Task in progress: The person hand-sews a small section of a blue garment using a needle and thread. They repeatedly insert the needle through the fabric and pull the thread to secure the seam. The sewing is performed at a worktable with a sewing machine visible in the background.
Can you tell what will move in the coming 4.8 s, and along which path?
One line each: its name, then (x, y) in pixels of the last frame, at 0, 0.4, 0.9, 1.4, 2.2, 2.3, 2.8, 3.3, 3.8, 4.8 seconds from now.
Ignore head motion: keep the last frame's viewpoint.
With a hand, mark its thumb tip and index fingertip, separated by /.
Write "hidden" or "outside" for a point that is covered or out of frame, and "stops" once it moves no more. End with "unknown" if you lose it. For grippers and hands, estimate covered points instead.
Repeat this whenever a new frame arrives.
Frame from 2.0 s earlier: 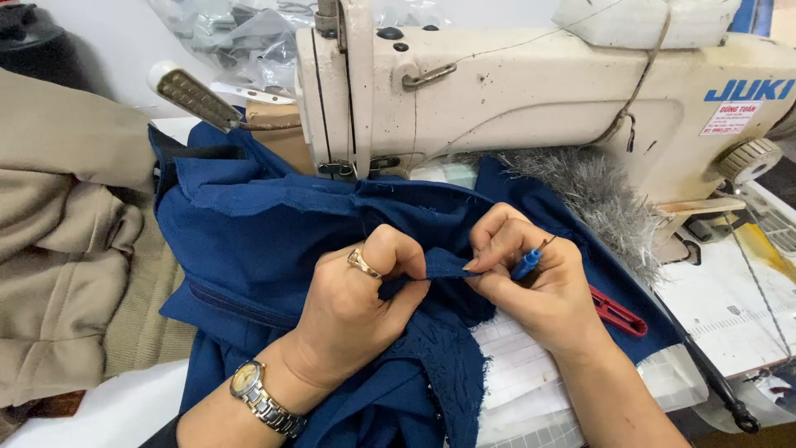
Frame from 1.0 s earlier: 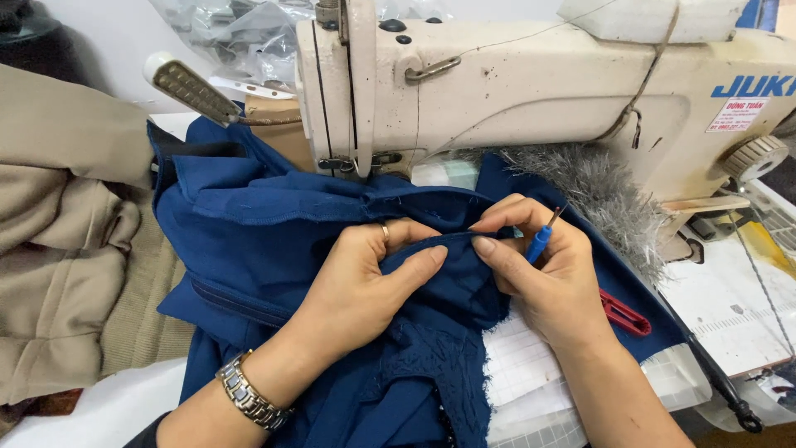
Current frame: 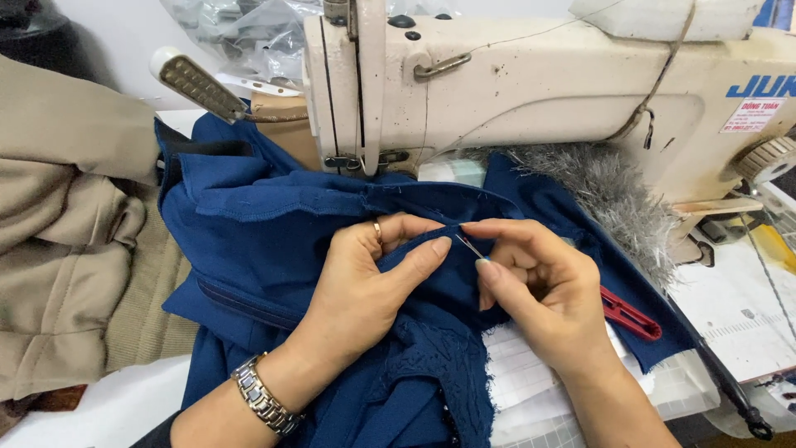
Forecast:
right hand: (480, 265)/(468, 230) (497, 250)/(474, 230) (490, 258)/(471, 232) (487, 256)/(471, 234) (479, 261)/(470, 236) (491, 253)/(468, 237) (480, 265)/(466, 237) (478, 266)/(467, 238) stops

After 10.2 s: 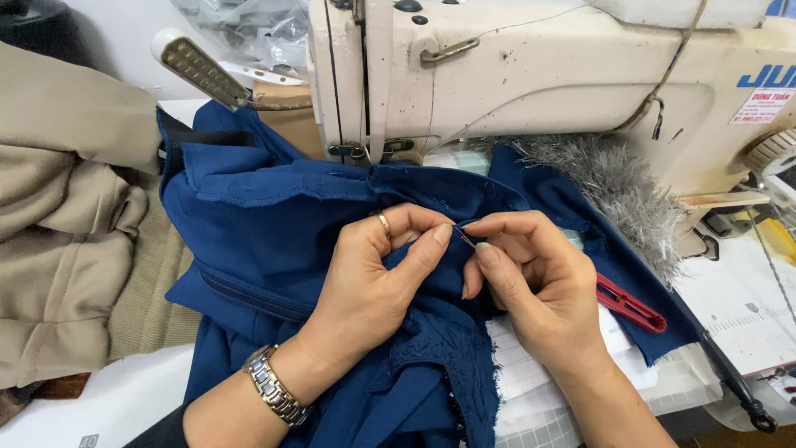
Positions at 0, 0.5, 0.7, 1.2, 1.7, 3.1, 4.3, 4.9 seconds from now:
blue-handled seam ripper: (489, 259) (487, 259) (480, 256) (494, 241) (487, 263) stops
left hand: (448, 230)/(457, 239) (454, 243)/(457, 240) (456, 244)/(460, 247) (455, 239)/(462, 250) (442, 233)/(446, 252) stops
right hand: (484, 251)/(472, 231) (479, 252)/(460, 226) (473, 250)/(459, 240) (498, 219)/(489, 239) (482, 257)/(471, 244) (478, 256)/(476, 255) stops

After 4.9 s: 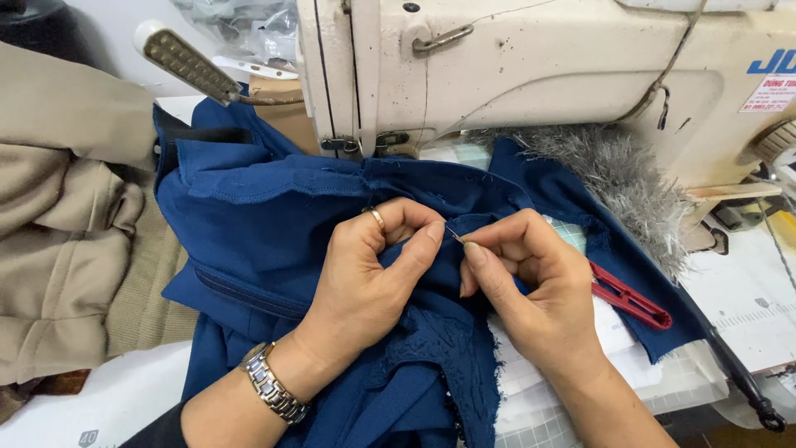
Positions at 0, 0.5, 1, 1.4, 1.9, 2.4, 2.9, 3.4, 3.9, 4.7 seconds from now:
blue-handled seam ripper: (478, 254) (479, 254) (481, 269) (490, 266) (501, 245) (493, 258) (478, 259) stops
left hand: (440, 227)/(444, 243) (446, 236)/(448, 237) (449, 244)/(453, 243) (454, 244)/(457, 248) (449, 239)/(446, 243) (430, 235)/(432, 248) (426, 231)/(436, 242) (428, 232)/(437, 243) (432, 232)/(439, 246) (440, 232)/(445, 246)
right hand: (472, 251)/(471, 251) (470, 249)/(479, 248) (473, 265)/(462, 235) (490, 260)/(476, 231) (501, 237)/(480, 225) (488, 254)/(471, 237) (470, 254)/(470, 243) (470, 254)/(469, 244) (467, 253)/(471, 243) (468, 254)/(470, 229)

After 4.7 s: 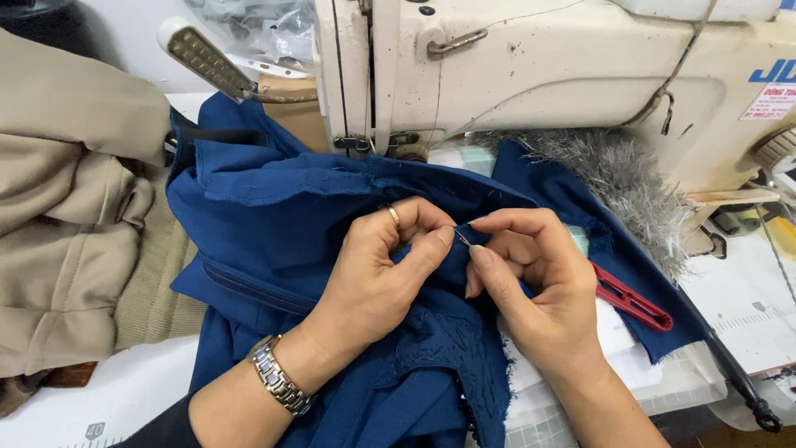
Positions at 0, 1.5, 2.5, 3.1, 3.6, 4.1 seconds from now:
blue-handled seam ripper: (485, 258) (535, 253) (580, 249) (550, 237) (542, 242) (513, 249)
left hand: (451, 230)/(455, 244) (455, 233)/(463, 242) (451, 230)/(454, 242) (438, 272)/(388, 259) (470, 245)/(471, 243) (462, 231)/(470, 217)
right hand: (478, 252)/(480, 228) (485, 248)/(489, 247) (532, 233)/(544, 249) (500, 221)/(500, 228) (494, 227)/(497, 236) (503, 242)/(484, 216)

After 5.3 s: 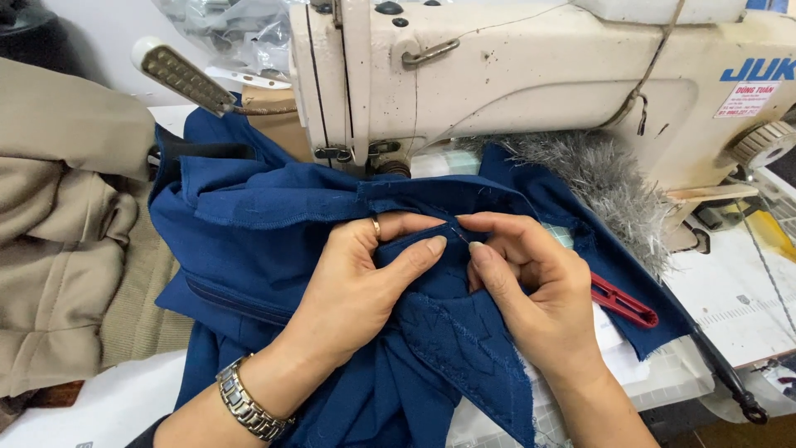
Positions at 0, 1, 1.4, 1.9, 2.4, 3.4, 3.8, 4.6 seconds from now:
blue-handled seam ripper: (485, 258) (484, 258) (485, 258) (483, 261) (483, 275) (481, 258) (489, 254) (484, 258)
left hand: (444, 242)/(454, 225) (445, 242)/(455, 227) (445, 244)/(455, 233) (450, 248)/(457, 248) (451, 256)/(454, 257) (454, 270)/(464, 270) (440, 239)/(448, 230) (442, 242)/(451, 231)
right hand: (475, 251)/(465, 222) (475, 252)/(465, 225) (478, 251)/(464, 229) (478, 254)/(465, 230) (481, 271)/(467, 243) (482, 246)/(456, 247) (484, 247)/(467, 225) (476, 250)/(465, 228)

